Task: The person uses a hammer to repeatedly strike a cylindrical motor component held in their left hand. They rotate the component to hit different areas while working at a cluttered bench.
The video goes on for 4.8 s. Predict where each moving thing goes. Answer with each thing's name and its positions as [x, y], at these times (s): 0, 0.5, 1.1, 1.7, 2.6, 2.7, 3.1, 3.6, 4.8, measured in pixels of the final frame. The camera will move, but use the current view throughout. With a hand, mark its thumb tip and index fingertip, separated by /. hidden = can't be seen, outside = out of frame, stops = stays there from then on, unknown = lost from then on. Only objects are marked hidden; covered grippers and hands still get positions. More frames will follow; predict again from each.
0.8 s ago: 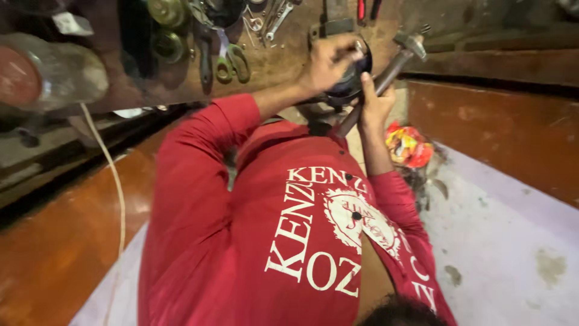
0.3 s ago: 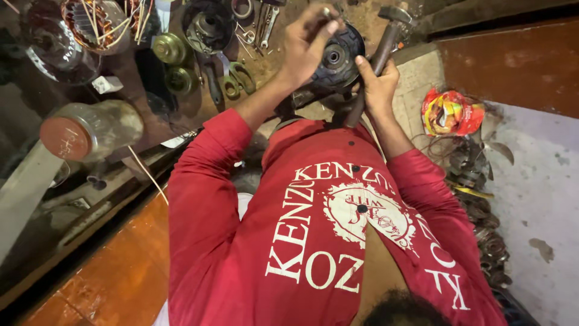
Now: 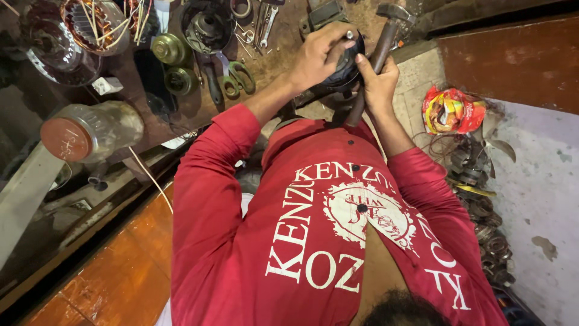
hammer with wooden handle: [382, 49] [428, 91] [379, 109] [397, 66] [404, 66] [404, 65] [404, 61] [382, 80] [396, 103]
metal punch rod: [346, 39] [347, 54] [348, 76] [338, 39] [336, 41] [336, 41] [339, 43] [348, 53] [337, 25]
left hand: [348, 43]/[353, 30] [340, 78]/[355, 67] [340, 74]/[354, 62] [340, 43]/[346, 30] [334, 48]/[343, 33] [333, 49]/[343, 33] [336, 49]/[345, 33] [342, 51]/[350, 43] [331, 14]/[327, 7]
right hand: [360, 55]/[367, 60] [409, 87]/[417, 84] [372, 119]/[377, 120] [378, 70]/[384, 75] [383, 73]/[390, 78] [383, 74]/[390, 79] [384, 74]/[392, 74] [367, 89]/[378, 85] [380, 108]/[384, 100]

